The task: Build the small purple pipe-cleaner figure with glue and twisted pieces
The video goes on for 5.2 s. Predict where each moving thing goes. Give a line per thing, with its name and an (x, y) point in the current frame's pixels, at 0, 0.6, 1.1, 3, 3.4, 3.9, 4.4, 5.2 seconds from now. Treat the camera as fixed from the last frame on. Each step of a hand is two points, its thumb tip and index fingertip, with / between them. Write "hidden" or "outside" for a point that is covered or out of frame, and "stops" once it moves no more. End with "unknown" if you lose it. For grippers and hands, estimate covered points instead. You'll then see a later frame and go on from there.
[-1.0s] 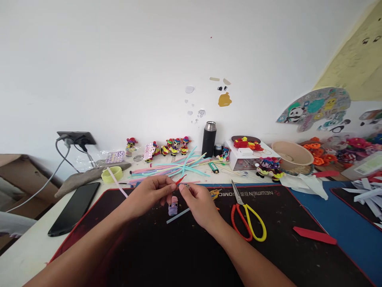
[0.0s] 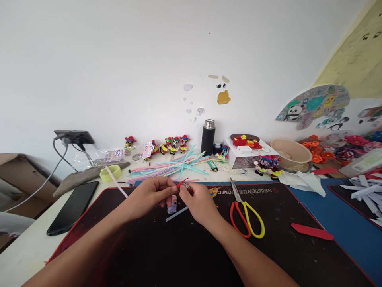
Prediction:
left hand: (182, 188)/(176, 198) (182, 188)/(175, 198) (182, 189)/(175, 198) (177, 185)/(171, 195) (177, 181)/(170, 192) (178, 181)/(170, 192) (180, 184)/(172, 196) (181, 185)/(172, 196)

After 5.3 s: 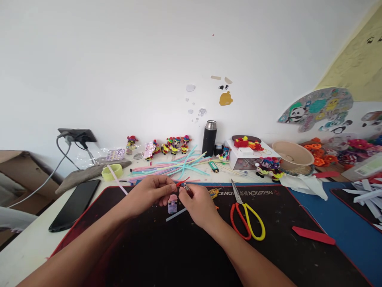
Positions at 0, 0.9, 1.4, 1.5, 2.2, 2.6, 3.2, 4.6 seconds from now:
pink lighter: (187, 188) (186, 190) (185, 192) (186, 192) (191, 179) (194, 178) stops
right hand: (179, 189)/(184, 202) (178, 191)/(185, 203) (177, 192)/(184, 204) (177, 192)/(183, 204) (183, 178)/(190, 189) (186, 177)/(192, 186) (186, 178)/(193, 188) (186, 178)/(186, 184)

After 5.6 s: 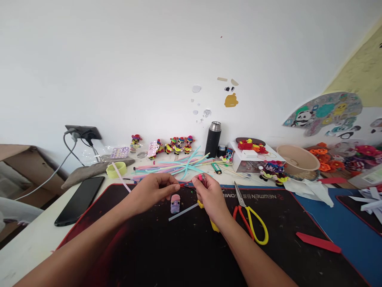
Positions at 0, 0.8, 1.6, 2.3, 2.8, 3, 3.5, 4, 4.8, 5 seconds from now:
left hand: (182, 186)/(177, 192) (180, 178)/(169, 193) (182, 184)/(178, 188) (180, 182)/(172, 192) stops

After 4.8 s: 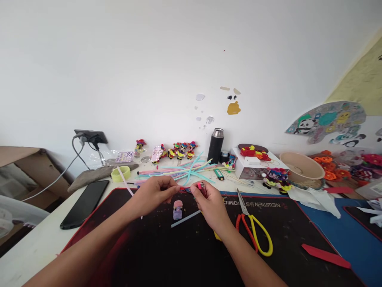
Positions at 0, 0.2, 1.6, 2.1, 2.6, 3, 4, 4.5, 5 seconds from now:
left hand: (182, 187)/(175, 197) (182, 189)/(175, 198) (185, 192)/(181, 199) (184, 190)/(178, 202) (183, 186)/(179, 200) (184, 190)/(180, 204) (188, 189)/(180, 202) (185, 189)/(178, 202) (186, 193)/(181, 205)

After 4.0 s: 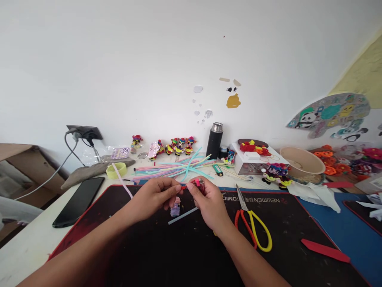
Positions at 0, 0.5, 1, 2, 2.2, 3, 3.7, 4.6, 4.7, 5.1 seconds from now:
short red pipe-cleaner piece: (184, 186) (185, 185) (186, 189) (179, 178) (179, 178) (186, 185) (186, 189) stops
pink lighter: (199, 183) (202, 181) (203, 181) (191, 185) (195, 184) (196, 189) (195, 191) (193, 191) stops
left hand: (185, 185)/(177, 199) (182, 185)/(175, 198) (183, 190)/(178, 201) (176, 179)/(173, 188) (176, 181)/(173, 189) (180, 187)/(179, 193) (185, 190)/(174, 202) (184, 191)/(175, 198) (184, 191)/(175, 200) (185, 191)/(176, 201)
right hand: (188, 183)/(189, 189) (193, 178)/(191, 182) (193, 178)/(199, 188) (184, 184)/(181, 192) (188, 182)/(187, 194) (189, 185)/(196, 201) (189, 187)/(196, 201) (186, 189)/(193, 202) stops

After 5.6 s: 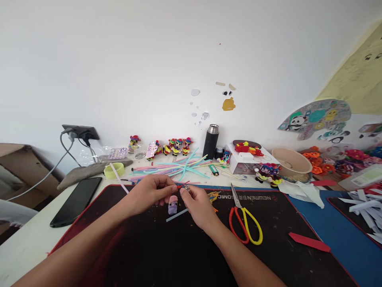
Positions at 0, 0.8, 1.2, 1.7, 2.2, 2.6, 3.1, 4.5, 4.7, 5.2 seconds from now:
pink lighter: (188, 190) (195, 181) (201, 179) (198, 181) (196, 181) (197, 180) (194, 183) (194, 183) (194, 183) (198, 180)
right hand: (180, 189)/(186, 201) (187, 179)/(192, 187) (191, 176)/(191, 181) (188, 178)/(191, 184) (187, 179)/(187, 183) (189, 177)/(190, 184) (183, 181)/(186, 186) (183, 183)/(186, 188) (183, 182)/(187, 187) (190, 176)/(192, 184)

